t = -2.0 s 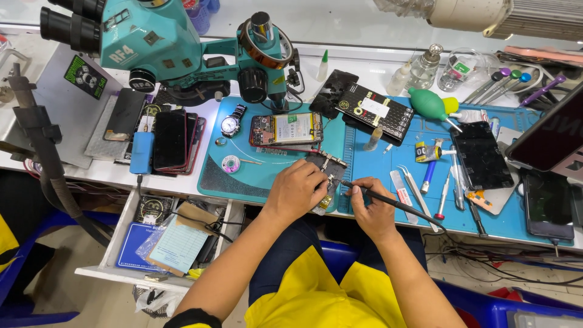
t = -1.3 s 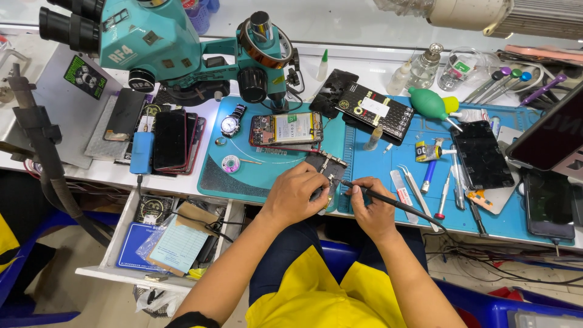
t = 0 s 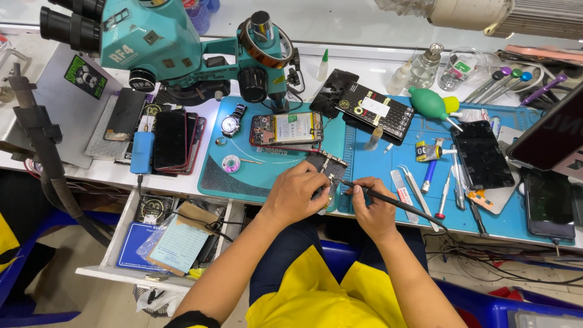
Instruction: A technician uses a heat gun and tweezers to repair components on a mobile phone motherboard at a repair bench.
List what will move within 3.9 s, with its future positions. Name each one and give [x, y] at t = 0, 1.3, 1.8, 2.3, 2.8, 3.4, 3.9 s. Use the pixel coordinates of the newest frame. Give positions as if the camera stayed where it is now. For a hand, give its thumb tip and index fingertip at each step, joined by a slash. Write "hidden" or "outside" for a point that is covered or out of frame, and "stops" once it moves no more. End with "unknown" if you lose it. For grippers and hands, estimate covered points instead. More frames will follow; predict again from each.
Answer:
black soldering iron: [387, 200] [385, 199] [388, 191] [391, 195] [387, 198] [381, 186] [381, 183]
left hand: [327, 189]/[322, 191] [329, 189]/[326, 191] [321, 169]/[325, 169] [330, 184]/[330, 185] [324, 172]/[328, 172] [323, 174]/[325, 173] [323, 178]/[326, 181]
right hand: [358, 185]/[354, 186] [364, 181]/[358, 177] [364, 180]/[363, 176] [370, 180]/[367, 181] [364, 180]/[363, 187] [363, 171]/[356, 181] [363, 169]/[358, 176]

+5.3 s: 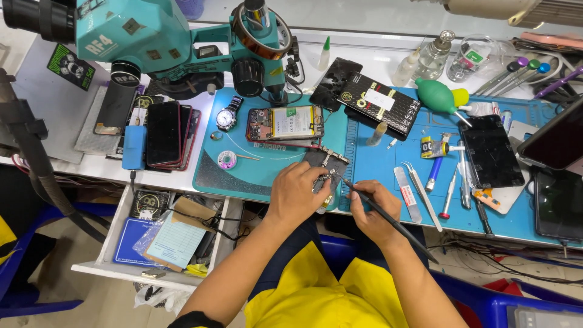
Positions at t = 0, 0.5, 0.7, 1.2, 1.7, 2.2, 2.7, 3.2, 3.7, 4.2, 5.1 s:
left hand: [327, 181]/[325, 174] [328, 180]/[326, 174] [327, 180]/[327, 174] [328, 179]/[326, 174] [328, 180]/[326, 173] [329, 181]/[326, 174] [330, 181]/[326, 175] [330, 179]/[327, 166] [319, 166]/[324, 154] [325, 167]/[324, 167] [331, 168]/[329, 170]

